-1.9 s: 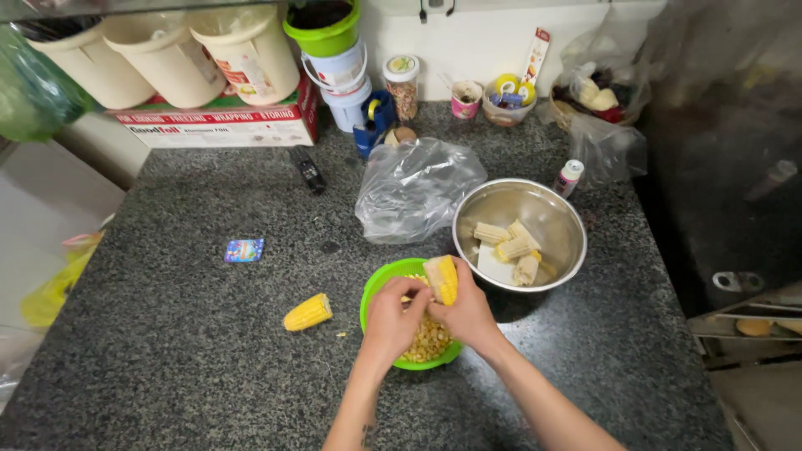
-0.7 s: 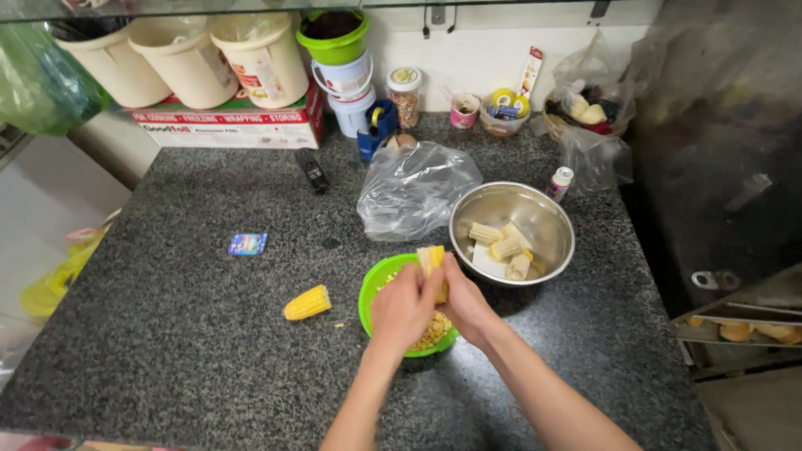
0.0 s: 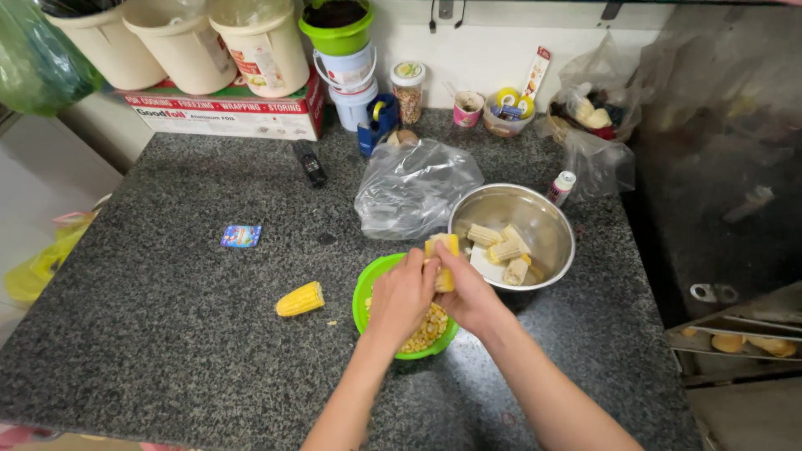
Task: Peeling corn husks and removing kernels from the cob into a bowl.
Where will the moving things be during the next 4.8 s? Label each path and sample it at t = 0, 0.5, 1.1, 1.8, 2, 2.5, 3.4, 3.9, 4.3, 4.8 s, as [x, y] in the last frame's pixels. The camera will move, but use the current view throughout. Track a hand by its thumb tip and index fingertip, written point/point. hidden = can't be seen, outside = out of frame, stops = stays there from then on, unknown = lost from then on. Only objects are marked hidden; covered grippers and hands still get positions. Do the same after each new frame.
partly shelled corn cob piece: [442, 261] [441, 269] [442, 276] [444, 273] [439, 274] [443, 274] [435, 270] [435, 269] [431, 273] [428, 272]
left hand: [435, 262]/[423, 272] [417, 281]/[422, 273] [423, 294]/[421, 276] [420, 288]/[423, 275] [426, 290]/[423, 282] [426, 295]/[427, 290] [433, 290]/[426, 294] [425, 294]/[423, 295] stops
right hand: [441, 242]/[437, 244] [421, 275]/[432, 261] [423, 276]/[433, 273] [431, 264]/[432, 269] [425, 262]/[425, 269] [423, 289]/[429, 275] [444, 252]/[434, 254] [446, 253]/[437, 250] [439, 257]/[431, 251] [434, 257]/[431, 253]

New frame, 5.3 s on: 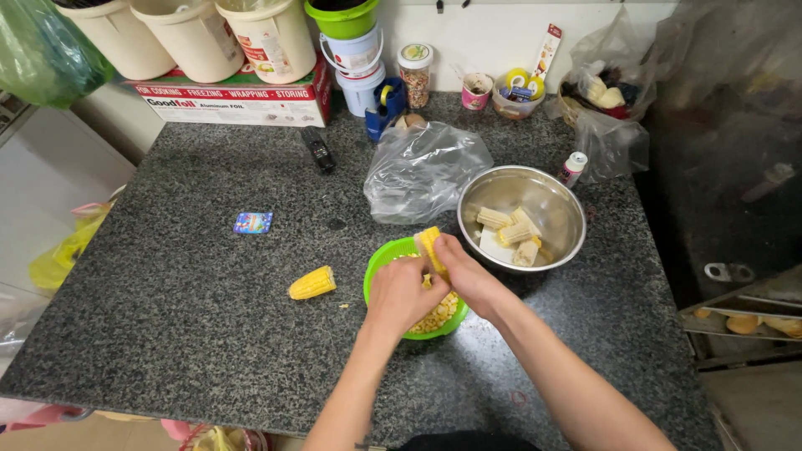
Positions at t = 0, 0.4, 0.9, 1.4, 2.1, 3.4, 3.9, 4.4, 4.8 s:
partly shelled corn cob piece: [431, 252] [440, 249] [437, 247] [434, 246] [438, 241] [435, 261] [449, 250] [443, 257] [440, 243]
left hand: [438, 282]/[427, 282] [430, 276]/[433, 276] [423, 274]/[424, 273] [435, 279]/[421, 274] [433, 274]/[424, 265] [425, 244]/[417, 259] [424, 268]/[432, 256] [412, 266]/[421, 261] [435, 227]/[427, 242]
right hand: [437, 236]/[433, 233] [451, 228]/[433, 236] [446, 228]/[434, 228] [446, 228]/[438, 226] [456, 224]/[426, 235] [440, 242]/[434, 240] [424, 256]/[436, 243] [452, 227]/[432, 248] [447, 216]/[424, 226]

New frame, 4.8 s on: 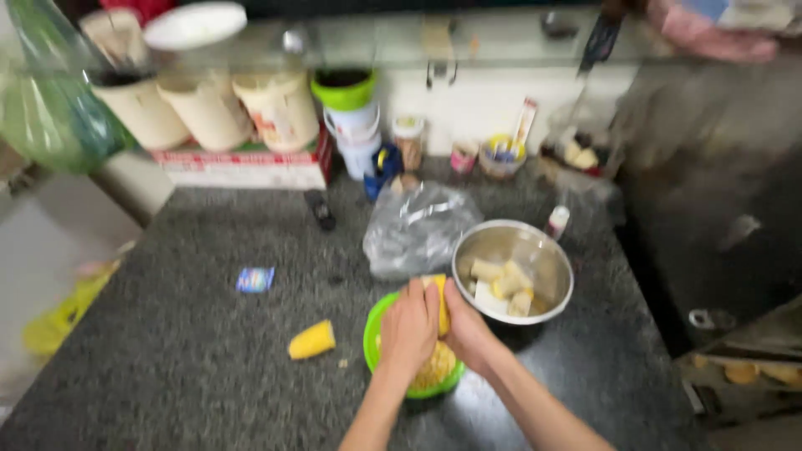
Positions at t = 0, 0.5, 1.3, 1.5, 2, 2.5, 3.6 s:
left hand: [433, 286]/[425, 301] [426, 295]/[422, 297] [411, 312]/[419, 304] [421, 317]/[425, 306] [439, 301]/[428, 313] [425, 304]/[425, 313] [415, 323]/[417, 312]
right hand: [444, 276]/[422, 285] [435, 287]/[427, 282] [432, 292]/[433, 289] [439, 280]/[430, 293] [448, 277]/[419, 288] [436, 299]/[429, 299] [430, 308]/[441, 295]

